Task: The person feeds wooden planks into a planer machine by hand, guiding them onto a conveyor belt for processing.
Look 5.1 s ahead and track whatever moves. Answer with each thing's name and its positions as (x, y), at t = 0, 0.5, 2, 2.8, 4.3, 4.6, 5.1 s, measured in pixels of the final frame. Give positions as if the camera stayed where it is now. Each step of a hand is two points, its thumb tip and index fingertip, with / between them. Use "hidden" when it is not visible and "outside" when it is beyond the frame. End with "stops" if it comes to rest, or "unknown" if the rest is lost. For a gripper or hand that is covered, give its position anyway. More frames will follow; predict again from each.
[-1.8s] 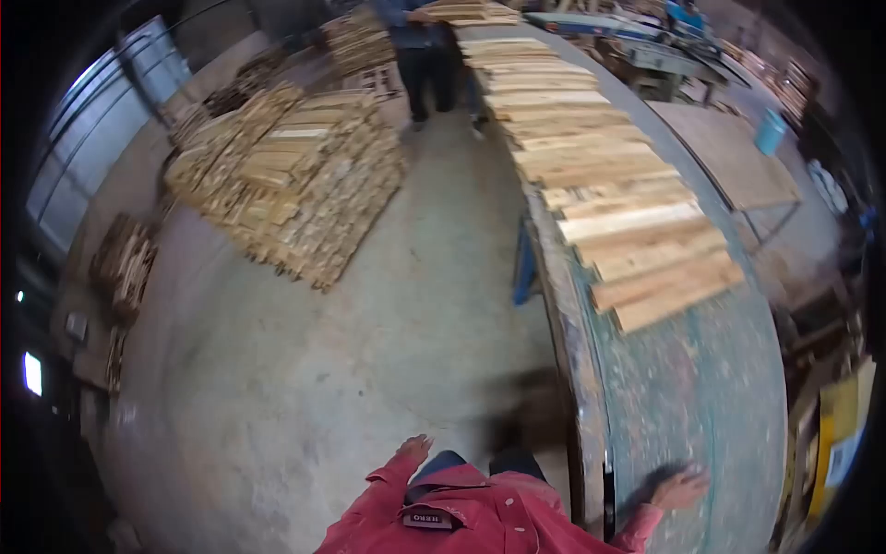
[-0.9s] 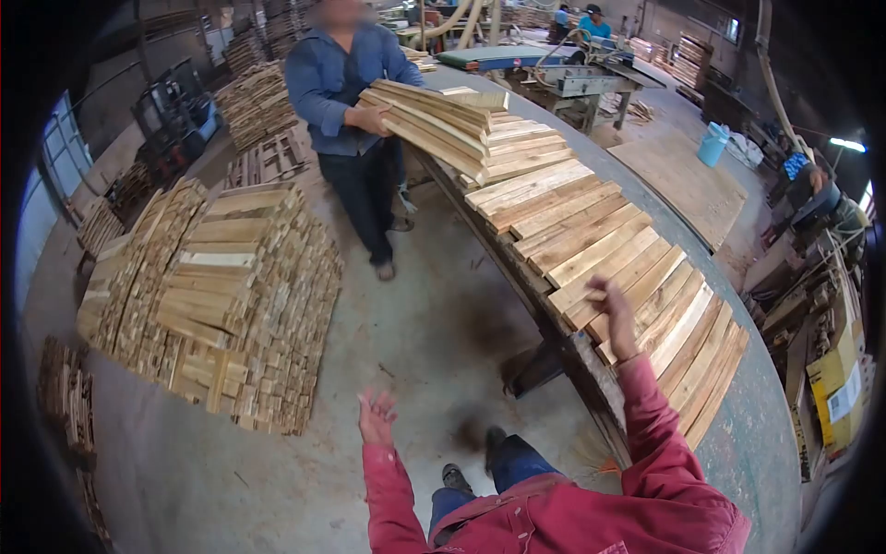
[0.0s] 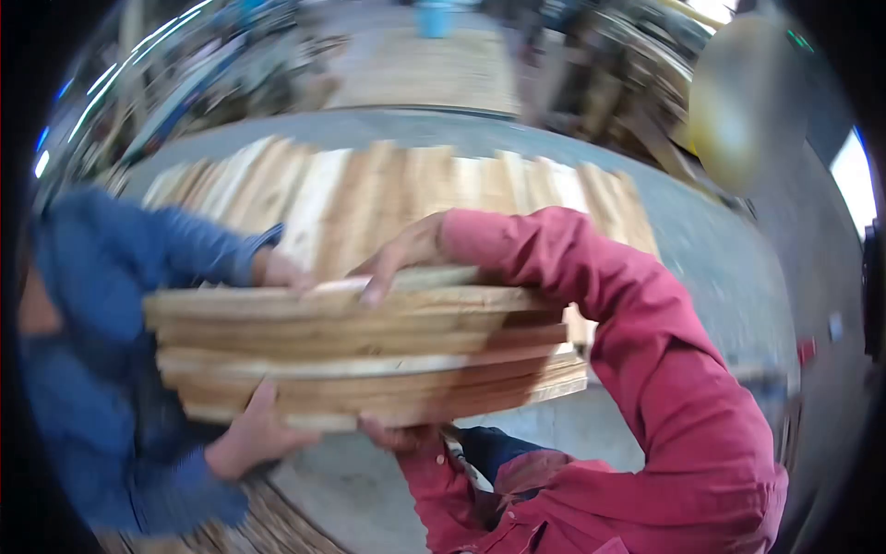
bundle of wooden planks: (363, 353) (717, 383) (767, 292) (762, 300) (742, 299) (738, 296) (734, 277)
left hand: (355, 421)/(357, 364) (614, 445)/(602, 401) (745, 317)/(742, 300) (730, 317)/(724, 313) (722, 320)/(716, 314) (731, 328)/(726, 313) (738, 329)/(728, 303)
right hand: (352, 295)/(335, 300) (698, 385)/(635, 346) (767, 324)/(769, 315) (769, 323)/(769, 316) (768, 318)/(769, 315) (765, 327)/(768, 321) (763, 321)/(771, 313)

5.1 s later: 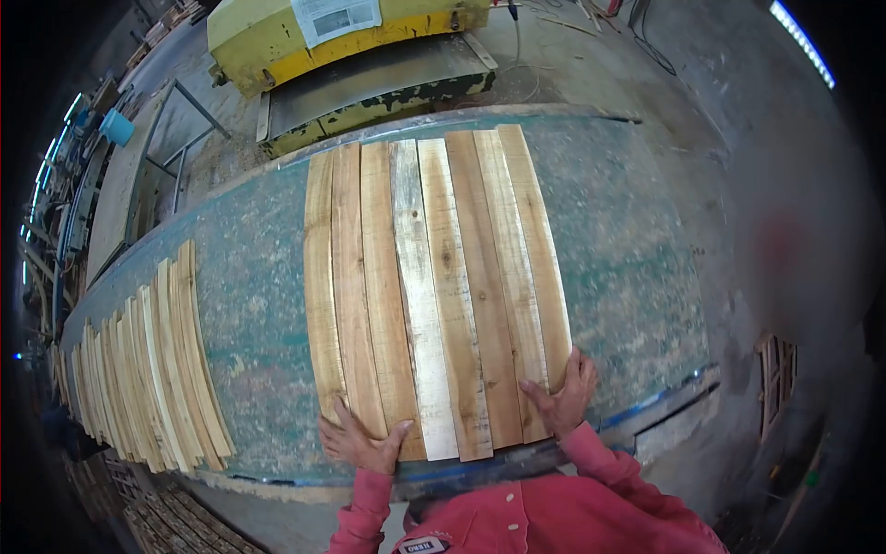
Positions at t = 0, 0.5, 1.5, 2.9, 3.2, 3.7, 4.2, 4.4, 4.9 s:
bundle of wooden planks: (432, 291) (363, 113) (327, 80) (327, 80) (327, 80) hidden hidden hidden hidden
batch of wooden planks: (173, 363) (173, 363) (173, 363) (173, 363) (195, 362) (195, 361) (220, 353) (256, 342) (280, 328)
left hand: (408, 421)/(332, 398) (325, 159)/(292, 148) (305, 393)/(279, 372) (208, 459)/(183, 456) (152, 417)/(139, 422) (162, 408)/(152, 405) (187, 406)/(170, 401) (211, 399)/(192, 391) (230, 407)/(201, 391)
right hand: (522, 383)/(576, 345) (422, 122)/(455, 96) (439, 331)/(446, 293) (437, 365)/(453, 334) (269, 406)/(273, 372) (203, 423)/(200, 390) (238, 414)/(234, 382) (282, 406)/(281, 372) (319, 395)/(323, 360)

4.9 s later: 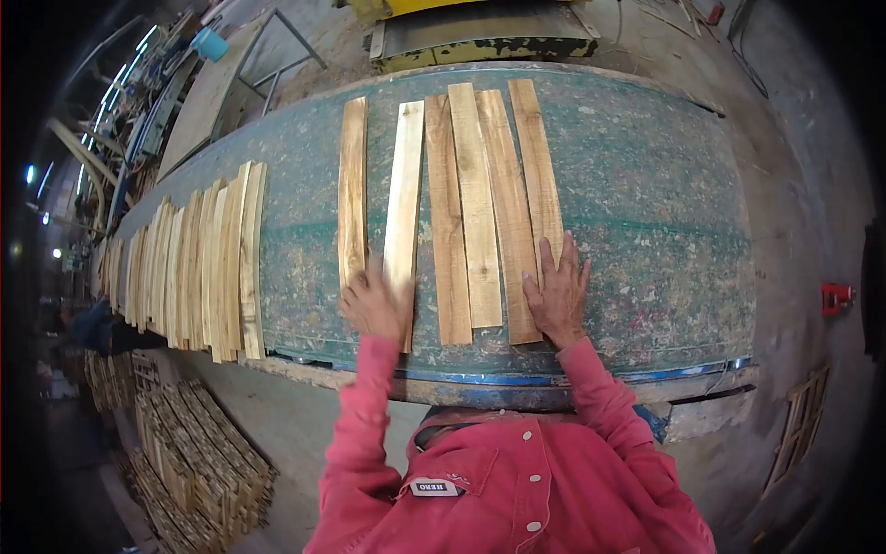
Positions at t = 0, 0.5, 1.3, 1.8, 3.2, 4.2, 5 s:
batch of wooden planks: (471, 211) (472, 208) (470, 218) (471, 214) (452, 194) (398, 31) (398, 31)
batch of wooden planks: (215, 263) (215, 263) (215, 263) (215, 263) (215, 263) (215, 263) (240, 268)
left hand: (400, 276)/(366, 251) (409, 281)/(400, 264) (364, 270)/(340, 265) (365, 294)/(343, 275) (392, 249)/(340, 242) (312, 284)/(314, 274) (190, 294)/(179, 298)
right hand: (528, 276)/(547, 239) (534, 274)/(551, 243) (495, 300)/(533, 265) (497, 298)/(530, 264) (496, 251)/(545, 236) (453, 225)/(460, 230) (401, 265)/(415, 240)

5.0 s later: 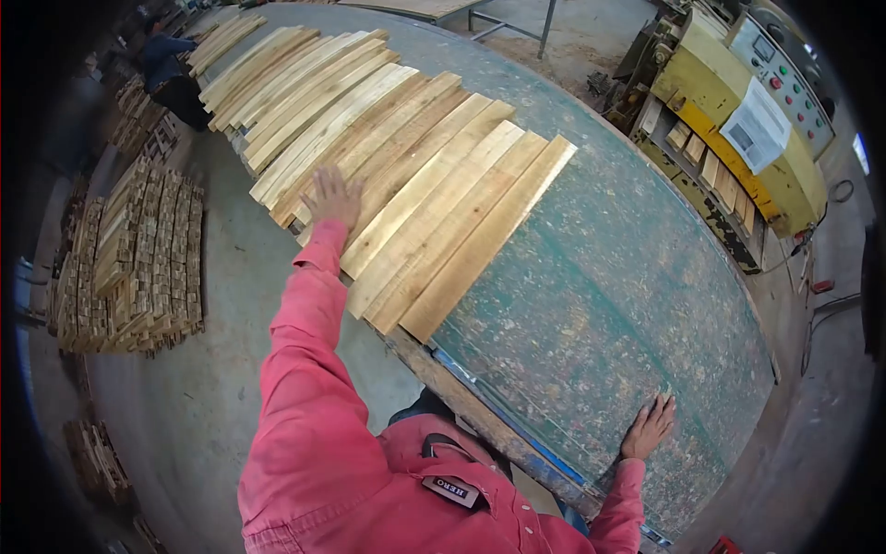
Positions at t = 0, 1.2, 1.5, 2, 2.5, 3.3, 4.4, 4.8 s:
batch of wooden planks: (443, 215) (592, 294) (600, 299) (610, 314) (610, 313) (607, 314) (573, 288) (564, 279)
left hand: (361, 182)/(332, 166) (521, 253)/(501, 226) (519, 252)/(501, 227) (435, 196)/(430, 180) (505, 299)/(505, 263) (536, 348)/(544, 309) (470, 236)/(459, 201) (496, 247)/(470, 212)
right hand: (646, 408)/(662, 396) (614, 364)/(644, 357) (606, 365)/(644, 358) (607, 365)/(643, 359) (607, 364)/(642, 358) (607, 365)/(643, 359) (618, 396)/(627, 392) (596, 374)/(613, 381)

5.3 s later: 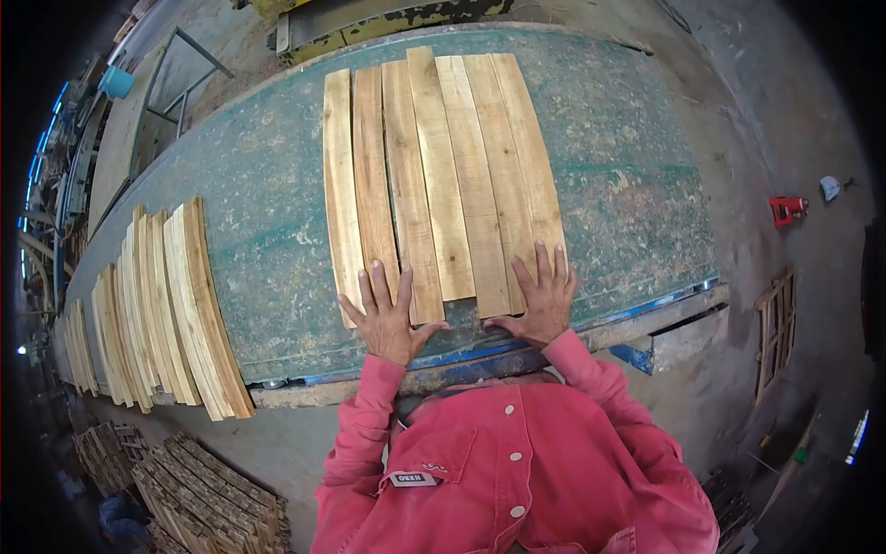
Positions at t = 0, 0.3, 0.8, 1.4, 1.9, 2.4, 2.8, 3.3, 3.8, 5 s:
batch of wooden planks: (440, 187) (440, 177) (415, 117) (334, 6) (334, 6) (334, 6) (334, 6) hidden hidden hidden
batch of wooden planks: (187, 307) (187, 307) (187, 307) (187, 307) (192, 303) (202, 306) (211, 309) (264, 265) (339, 224) (347, 223)
pale wooden plank: hidden hidden hidden hidden hidden (136, 298) (151, 315) (190, 266) (260, 203) (206, 281)
left hand: (450, 325)/(405, 266) (410, 281)/(351, 250) (371, 171)/(312, 174) (291, 191)/(294, 191) (186, 351)/(163, 355) unknown
right hand: (489, 319)/(518, 256) (510, 267)/(559, 229) (476, 157)/(524, 129) (467, 100)/(471, 103) (422, 243)/(427, 218) (421, 239)/(433, 215) (425, 238)/(437, 214) (420, 239)/(434, 213) (381, 279)/(399, 244) (380, 279)/(398, 246)

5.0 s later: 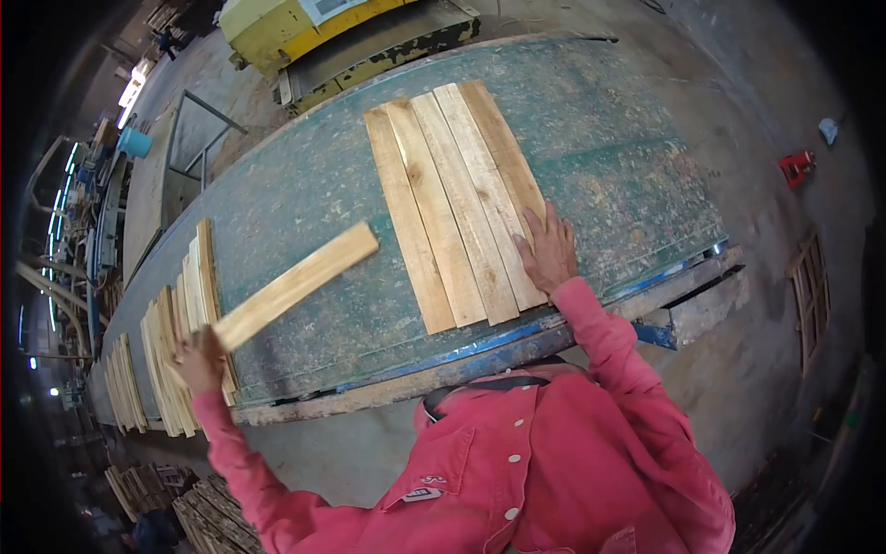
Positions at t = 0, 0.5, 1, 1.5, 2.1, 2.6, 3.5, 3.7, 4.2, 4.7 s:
batch of wooden planks: (460, 205) (457, 207) (425, 215) (409, 192) (329, 65) stops
pale wooden plank: (293, 287) (327, 202) (355, 217) (342, 207) (290, 90) (290, 90) (290, 90) (290, 90) hidden hidden
two-tone wooden plank: (209, 284) (209, 284) (209, 284) (209, 284) (209, 284) (217, 298) (296, 270) stops
batch of wooden planks: (200, 340) (200, 340) (200, 340) (200, 340) (200, 340) (200, 340) (200, 340) (213, 344) (218, 337) (238, 307)
left hand: (212, 345)/(207, 324) (351, 223)/(317, 217) (380, 278)/(351, 265) (379, 262)/(336, 266) (306, 132)/(290, 124) (234, 331)/(215, 334) (253, 339)/(224, 338) (200, 388)/(185, 397) (199, 387)/(196, 396) (212, 354)/(206, 367)
right hand: (520, 238)/(531, 209) (518, 239)/(537, 210) (486, 251)/(521, 231) (457, 240)/(498, 206) (382, 77)/(398, 71) (442, 225)/(453, 198) (439, 224)/(457, 202) (352, 263)/(368, 235) (296, 308)/(304, 274) (296, 306)/(307, 272)

